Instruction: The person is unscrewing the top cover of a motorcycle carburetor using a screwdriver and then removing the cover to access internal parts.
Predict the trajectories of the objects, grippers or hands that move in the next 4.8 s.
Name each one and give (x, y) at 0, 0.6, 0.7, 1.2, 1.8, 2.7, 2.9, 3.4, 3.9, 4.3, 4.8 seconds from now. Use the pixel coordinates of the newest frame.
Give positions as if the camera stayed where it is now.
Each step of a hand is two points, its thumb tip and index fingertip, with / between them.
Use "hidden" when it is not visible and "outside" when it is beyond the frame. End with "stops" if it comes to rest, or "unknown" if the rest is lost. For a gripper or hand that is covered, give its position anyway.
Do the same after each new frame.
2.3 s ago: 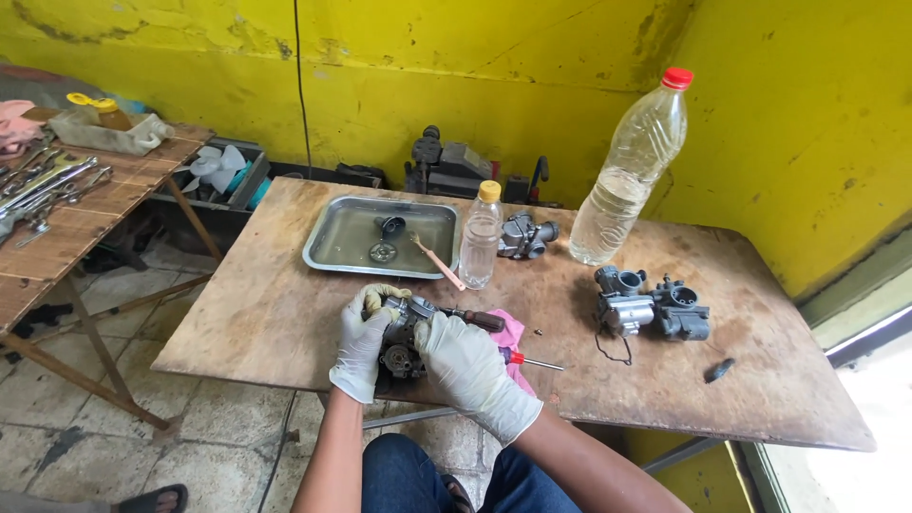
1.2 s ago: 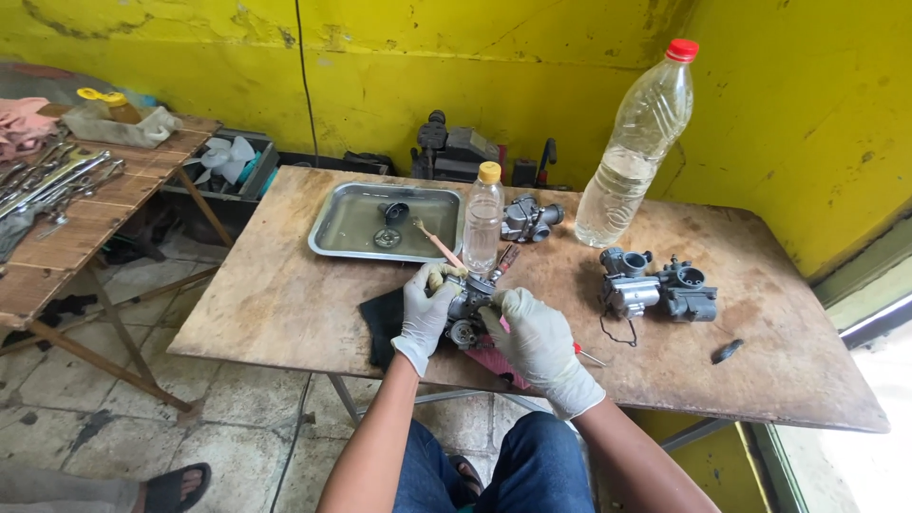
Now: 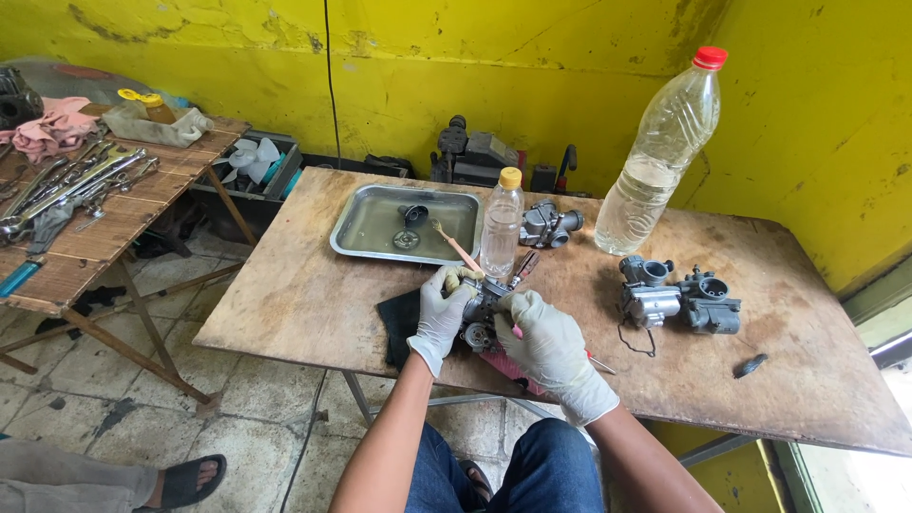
purple and red handled screwdriver: (590, 356) (590, 356) (590, 356) hidden hidden (530, 293) (512, 305) (503, 307) (503, 309) hidden hidden
right hand: (499, 321)/(505, 312) (502, 320)/(508, 314) (500, 322)/(504, 320) (507, 317)/(507, 313) (465, 256)/(464, 264) (550, 261)/(528, 247) (537, 288)/(523, 290) (515, 289)/(506, 298) (504, 291)/(498, 310) (506, 315)/(512, 299) (510, 316)/(506, 309)

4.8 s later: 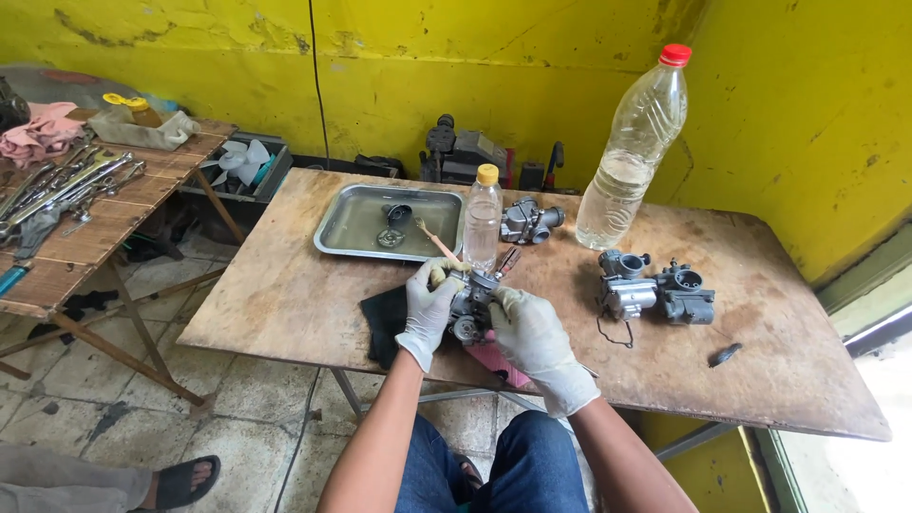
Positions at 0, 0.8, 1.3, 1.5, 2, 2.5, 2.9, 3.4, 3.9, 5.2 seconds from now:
grey carburetor with round throttle pulley: (472, 306) (543, 324) (539, 330) (538, 330) (538, 330) (539, 332) (537, 331) (537, 330) (535, 331) (551, 327)
purple and red handled screwdriver: hidden hidden hidden hidden hidden (637, 440) (570, 349) hidden hidden hidden
left hand: (459, 281)/(462, 269) (538, 300)/(539, 289) (528, 307)/(525, 305) (526, 306)/(523, 306) (523, 306)/(516, 299) (525, 308)/(532, 295) (532, 310)/(536, 299) (534, 309)/(538, 300) (533, 310)/(537, 298) (539, 317)/(531, 299)
right hand: (489, 310)/(485, 303) (564, 329)/(560, 324) (561, 339)/(563, 325) (561, 344)/(563, 323) (612, 370)/(634, 320) (693, 418)/(702, 369) (624, 350)/(628, 314) (570, 343)/(571, 325) (568, 329)/(551, 361) unknown

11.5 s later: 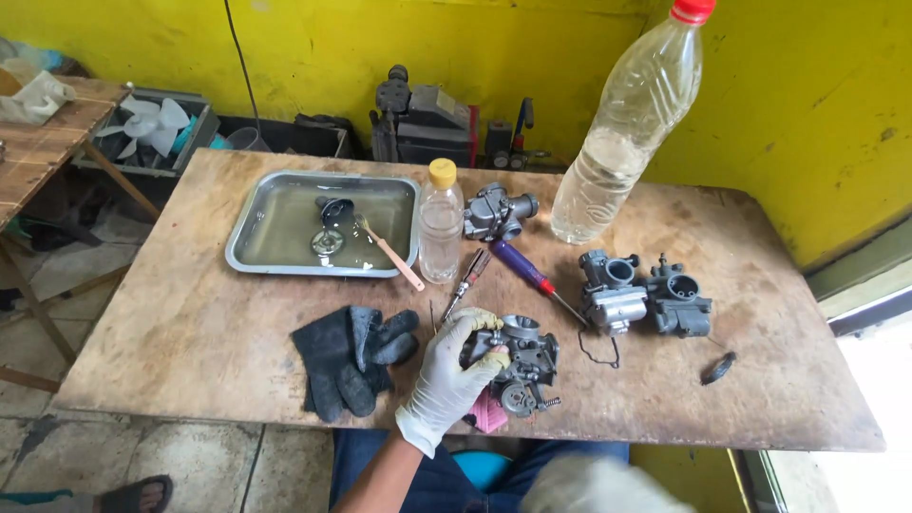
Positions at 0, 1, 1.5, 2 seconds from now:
purple and red handled screwdriver: (536, 279) (583, 254) (569, 358) (555, 374)
right hand: (564, 499)/(542, 487) (566, 274)/(596, 230) (571, 358)/(668, 331) (555, 370)/(594, 351)

